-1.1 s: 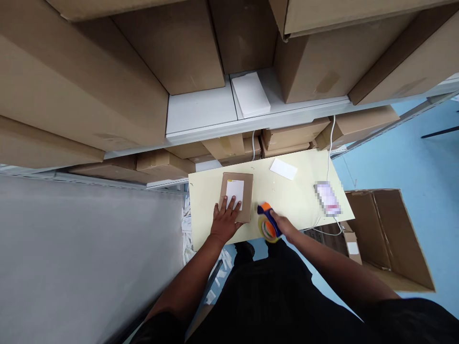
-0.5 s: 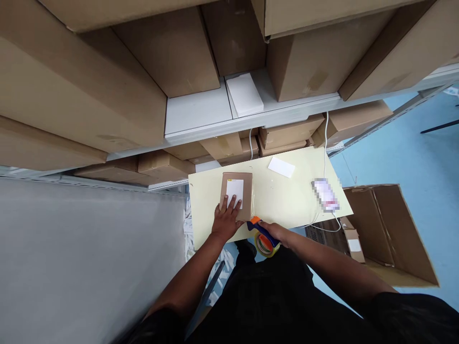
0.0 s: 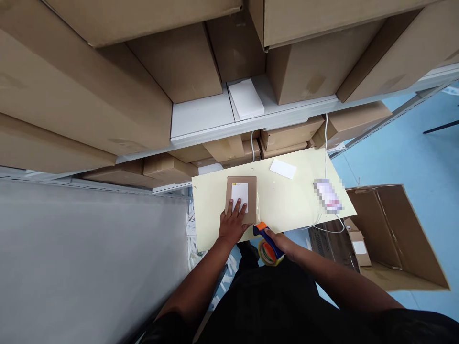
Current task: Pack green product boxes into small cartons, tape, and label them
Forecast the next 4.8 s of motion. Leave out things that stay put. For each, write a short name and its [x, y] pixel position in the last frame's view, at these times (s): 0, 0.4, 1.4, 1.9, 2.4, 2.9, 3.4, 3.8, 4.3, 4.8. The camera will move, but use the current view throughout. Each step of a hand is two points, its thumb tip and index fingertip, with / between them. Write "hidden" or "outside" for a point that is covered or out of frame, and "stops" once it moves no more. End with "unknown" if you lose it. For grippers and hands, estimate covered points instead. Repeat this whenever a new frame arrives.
small brown carton: [242, 199] [243, 194] [240, 197] [241, 213] [246, 212] [243, 216] [256, 210] stops
orange and blue tape dispenser: [264, 246] [262, 253] [292, 198] stops
left hand: [249, 223]/[245, 204] [254, 219]/[247, 200] [261, 217]/[249, 204] [231, 245]/[238, 225] [220, 215]/[221, 211] [222, 229]/[218, 225] [228, 200]/[228, 201] [274, 176]/[276, 174] [272, 171]/[275, 172] [274, 169]/[275, 172]

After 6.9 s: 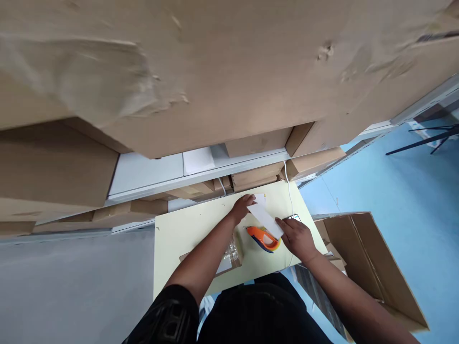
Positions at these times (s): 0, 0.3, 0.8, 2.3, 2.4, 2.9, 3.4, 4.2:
white shipping label with yellow corner: [265, 219] [245, 239] [190, 274] outside outside [144, 341] outside [149, 320]
right hand: [283, 231]/[273, 220] [269, 235]/[258, 222] [176, 291]/[184, 277] outside/[138, 340] outside outside outside [164, 320]/[183, 301]

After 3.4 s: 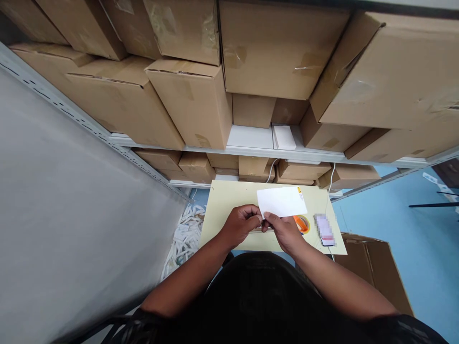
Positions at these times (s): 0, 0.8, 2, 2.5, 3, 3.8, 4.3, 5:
small brown carton: [258, 229] [258, 229] [258, 229] [258, 229] [258, 229] [258, 229] [258, 229] [259, 217]
white shipping label with yellow corner: [282, 202] [267, 201] [248, 216] [244, 209] [252, 212] [260, 219] [260, 218] [263, 215]
white label backing paper: hidden hidden [242, 223] [183, 238] hidden hidden hidden hidden
left hand: [264, 219]/[262, 224] [258, 217]/[255, 222] [238, 224]/[238, 227] [181, 245]/[181, 251] [199, 229]/[201, 234] [253, 226]/[257, 221] [250, 217]/[247, 223] [248, 213]/[244, 213]
right hand: [264, 213]/[263, 220] [270, 207]/[269, 210] [256, 209]/[256, 214] [257, 203]/[258, 208] [260, 211]/[260, 215] [275, 220]/[277, 229] [273, 221]/[274, 226] [284, 211]/[281, 214]

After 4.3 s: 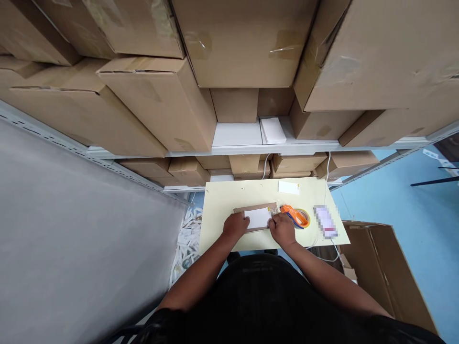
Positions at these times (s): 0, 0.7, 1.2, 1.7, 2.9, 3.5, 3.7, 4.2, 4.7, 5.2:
small brown carton: [256, 218] [259, 216] [310, 175] [420, 217] [384, 253] hidden hidden hidden hidden hidden
white shipping label with yellow corner: [257, 218] [259, 214] [309, 175] [421, 216] hidden hidden hidden hidden hidden hidden
left hand: [247, 218]/[245, 224] [243, 215]/[241, 214] [289, 173]/[283, 167] [397, 192]/[388, 188] [296, 212]/[291, 210] [185, 285]/[190, 277] [175, 298]/[178, 290] outside outside outside
right hand: [271, 219]/[272, 225] [281, 208]/[279, 212] [344, 176]/[333, 180] unknown

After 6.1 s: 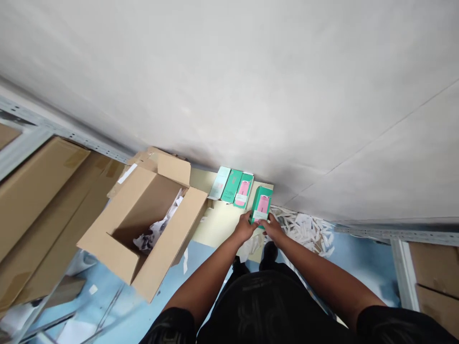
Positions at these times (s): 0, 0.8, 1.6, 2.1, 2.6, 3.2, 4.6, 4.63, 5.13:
green product box with pink picture: [262, 205] [313, 291] outside outside outside outside outside outside outside
left hand: [260, 223]/[255, 212] [284, 297]/[290, 266] outside outside outside outside outside outside outside
right hand: [260, 220]/[261, 215] [302, 293]/[303, 279] outside outside outside outside outside outside outside

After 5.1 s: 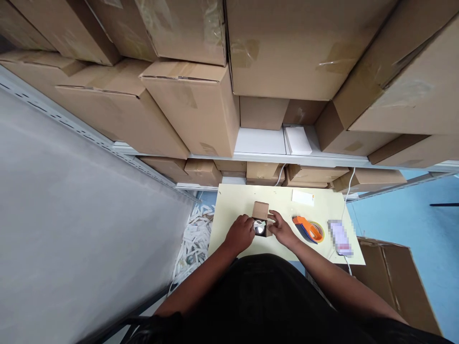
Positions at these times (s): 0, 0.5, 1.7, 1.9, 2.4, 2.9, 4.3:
mint green bottle: [260, 227] [260, 226] [264, 206] [273, 207] [266, 213] [249, 222] [273, 218]
left hand: [252, 229]/[255, 226] [261, 233]/[257, 224] [245, 189]/[248, 176] [254, 185]/[250, 170] [271, 204]/[263, 189] [255, 220]/[252, 204] [285, 227]/[266, 204]
right hand: [269, 226]/[267, 211] [261, 239]/[260, 220] [291, 207]/[278, 200] [293, 215]/[271, 209] [276, 231]/[266, 221] [250, 245]/[252, 230] [275, 252]/[280, 226]

